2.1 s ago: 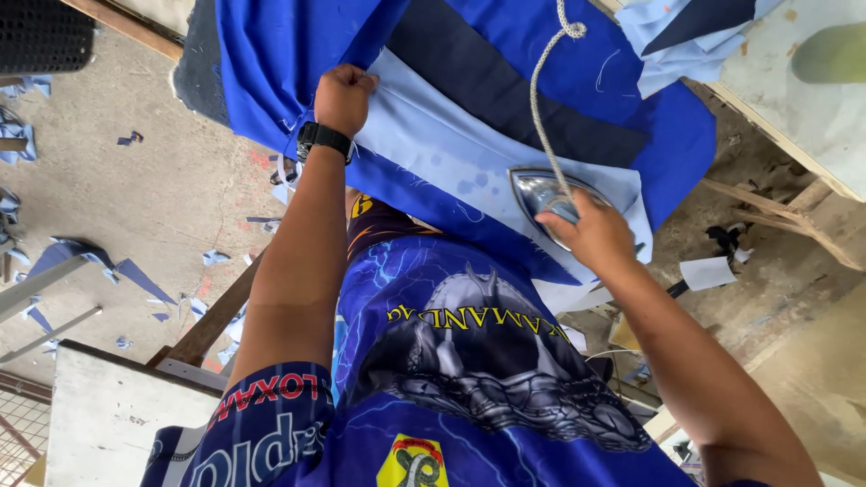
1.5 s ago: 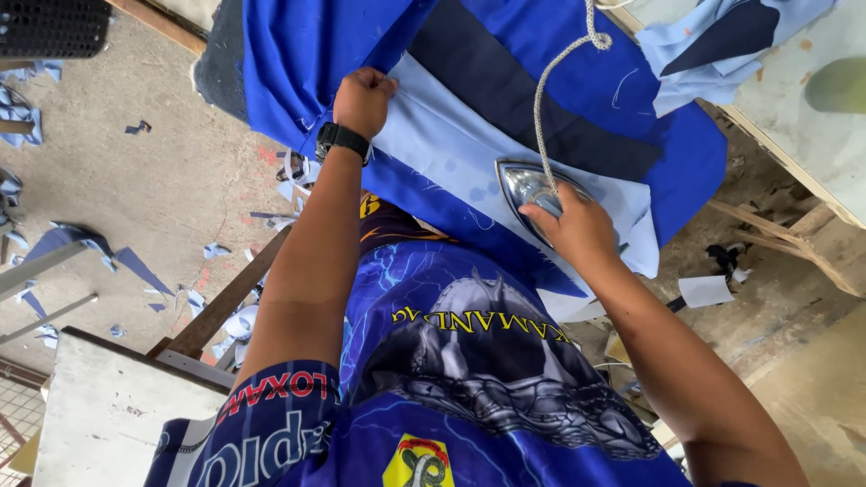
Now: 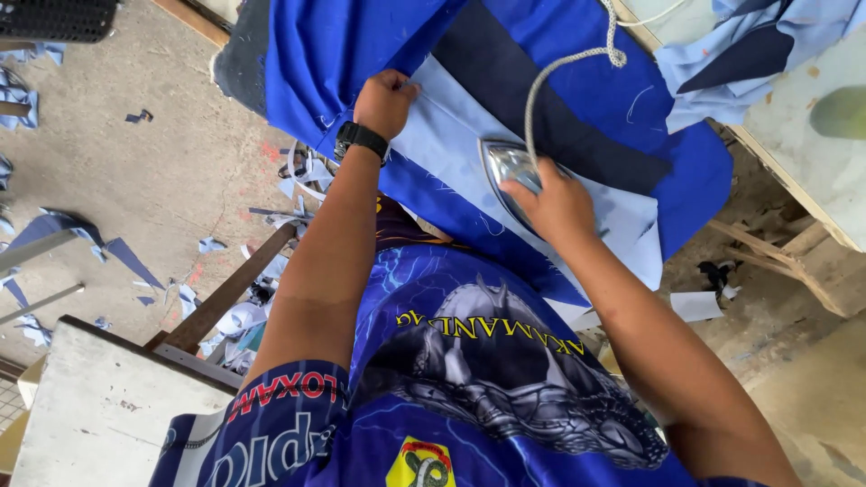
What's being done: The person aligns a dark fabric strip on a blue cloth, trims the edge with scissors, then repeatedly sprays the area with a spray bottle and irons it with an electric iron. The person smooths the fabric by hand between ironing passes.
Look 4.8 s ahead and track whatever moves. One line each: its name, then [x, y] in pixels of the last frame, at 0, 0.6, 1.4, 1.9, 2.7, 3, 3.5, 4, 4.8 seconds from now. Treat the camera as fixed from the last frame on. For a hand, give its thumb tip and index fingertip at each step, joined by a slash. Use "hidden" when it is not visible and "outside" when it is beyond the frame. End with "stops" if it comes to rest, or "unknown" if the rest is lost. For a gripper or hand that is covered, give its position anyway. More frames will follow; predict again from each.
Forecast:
electric iron: [525, 183] [555, 206] [609, 246] [532, 183] [666, 207] [632, 194] [612, 179] [562, 156] [214, 7]
light blue and navy fabric panel: [521, 146] [517, 147] [530, 152] [532, 145] [541, 158] stops
left hand: [416, 86]/[411, 93] [415, 84]/[411, 89] [417, 87]/[408, 88] [413, 84]/[408, 90] [528, 187]/[560, 127] [529, 188]/[563, 121] [528, 191]/[565, 119] [465, 154]/[465, 111] [235, 281]/[241, 284]
right hand: [503, 185]/[534, 173] [542, 207]/[568, 193] [606, 249]/[624, 237] [509, 182]/[535, 166] [679, 190]/[687, 205] [639, 183]/[652, 184] [600, 175]/[620, 164] [542, 153]/[569, 140] outside

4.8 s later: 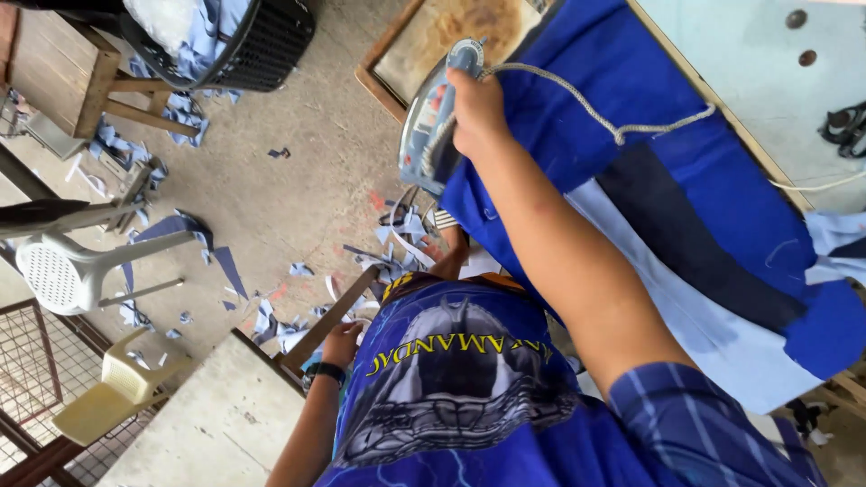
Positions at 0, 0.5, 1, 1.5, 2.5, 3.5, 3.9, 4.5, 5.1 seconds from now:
electric iron: [438, 119] [416, 80] stops
spray bottle with green nozzle: outside outside outside outside [700, 389] [662, 339] [626, 294] [646, 316] [674, 379]
left hand: [361, 323]/[361, 325] [336, 312]/[337, 314] [382, 268]/[371, 268] [450, 287]/[441, 286] [498, 286]/[480, 276] [459, 301]/[443, 298] [460, 310]/[442, 306] [456, 312]/[443, 309] [473, 296]/[456, 290]
right hand: [449, 68]/[452, 75] [424, 39]/[434, 50] [645, 270]/[643, 272] outside [736, 357]/[723, 344] [671, 299]/[676, 294] [635, 256]/[645, 245] [653, 274]/[661, 269] [695, 339]/[703, 331]

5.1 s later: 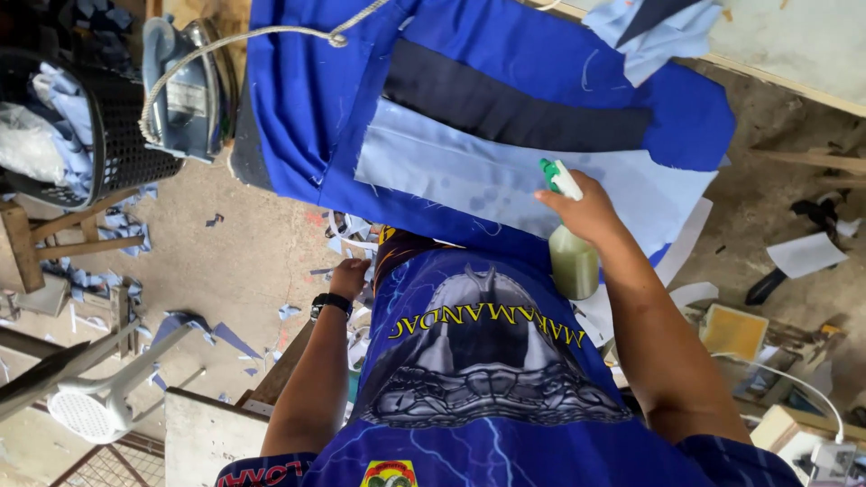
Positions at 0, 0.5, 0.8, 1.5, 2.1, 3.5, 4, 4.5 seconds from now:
spray bottle with green nozzle: [571, 243] [621, 255] [630, 250] [613, 251] [615, 249] [732, 164] hidden hidden
left hand: [372, 259]/[362, 261] [375, 254]/[365, 257] [376, 257]/[365, 260] [377, 258]/[367, 262] [377, 259]/[367, 264] [354, 261]/[348, 264] [273, 239]/[268, 240] [173, 85]/[147, 72]
right hand: [538, 195]/[555, 184] [619, 197]/[629, 203] [630, 192]/[642, 198] [603, 197]/[620, 199] [608, 192]/[621, 195] [783, 94]/[798, 98] unknown

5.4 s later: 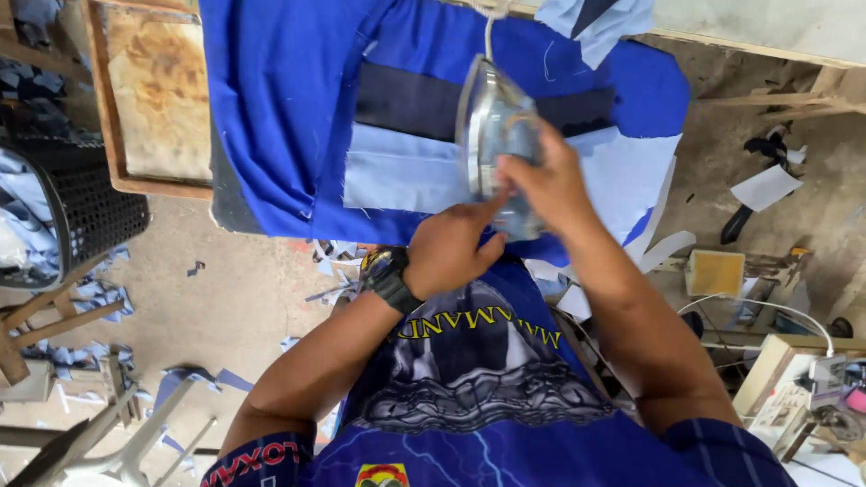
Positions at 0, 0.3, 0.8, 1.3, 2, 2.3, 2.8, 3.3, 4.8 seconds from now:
electric iron: [501, 146] [666, 141] [702, 116] [693, 104] [676, 105] [674, 103] [647, 114] [630, 104] [554, 130]
left hand: [504, 238]/[506, 195] [526, 242]/[539, 213] [567, 270]/[580, 228] [598, 143]/[588, 102] [607, 156]/[599, 92] [606, 157]/[600, 91] [510, 135]/[496, 113] [419, 136]/[380, 123] [368, 110]/[363, 114]
right hand: [498, 167]/[512, 128] [652, 137]/[668, 99] [699, 102]/[742, 50] [685, 99]/[725, 61] [668, 126]/[686, 86] [661, 128]/[671, 92] [629, 140]/[639, 102] [621, 121]/[629, 87] [530, 157]/[549, 123]

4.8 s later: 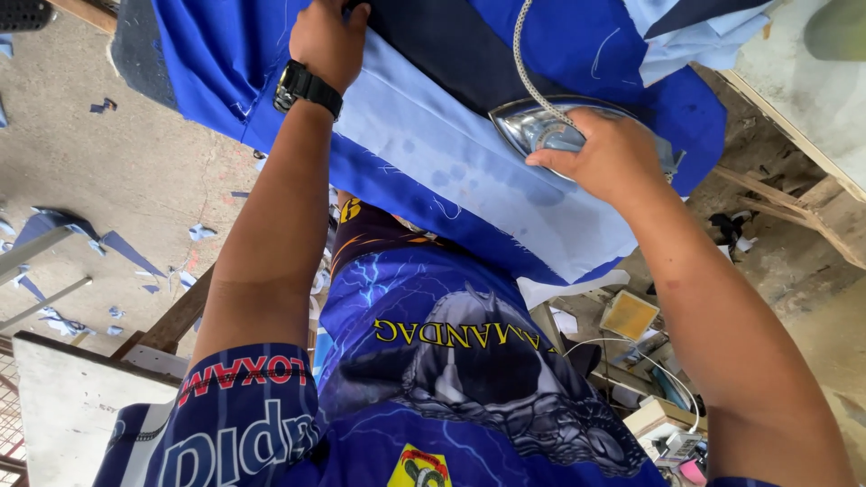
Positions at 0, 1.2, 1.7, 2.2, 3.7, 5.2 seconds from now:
electric iron: [568, 138] [473, 107] [475, 110] [417, 74] [514, 151] [521, 119]
light blue and navy fabric panel: [480, 115] [453, 116] [461, 121] [455, 113] [455, 125] [481, 112]
left hand: [363, 7]/[355, 8] [319, 83]/[293, 96] [354, 45]/[325, 30] [345, 57]/[326, 56] [305, 124]/[309, 120] [353, 20]/[343, 25]
right hand: [530, 160]/[567, 127] [443, 114]/[492, 88] [452, 110]/[505, 106] [385, 67]/[448, 61] [494, 133]/[534, 135] [481, 130]/[527, 99]

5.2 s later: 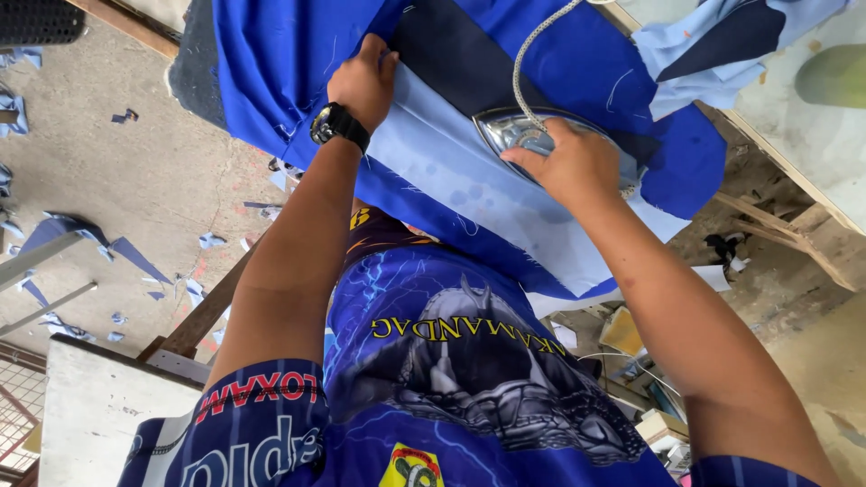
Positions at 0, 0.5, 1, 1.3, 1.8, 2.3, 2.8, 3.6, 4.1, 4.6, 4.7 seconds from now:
electric iron: [541, 146] [516, 137] [480, 123] [477, 120] [420, 88] [430, 99] [635, 195] [550, 228] [545, 224] [530, 213] [526, 208]
left hand: [391, 54]/[382, 57] [390, 53]/[380, 56] [390, 55]/[380, 56] [389, 55]/[380, 57] [373, 94]/[361, 91] [349, 129]/[341, 137] [346, 129]/[335, 136] [490, 124]/[504, 103] [479, 185]/[503, 119] stops
right hand: [506, 155]/[547, 129] [488, 145]/[531, 116] [462, 123]/[505, 99] [457, 113]/[505, 107] [387, 71]/[443, 74] [399, 84]/[455, 81] [631, 178]/[654, 188] [549, 233]/[560, 224] [538, 233]/[553, 224] [514, 218]/[540, 208] [508, 213]/[536, 199]

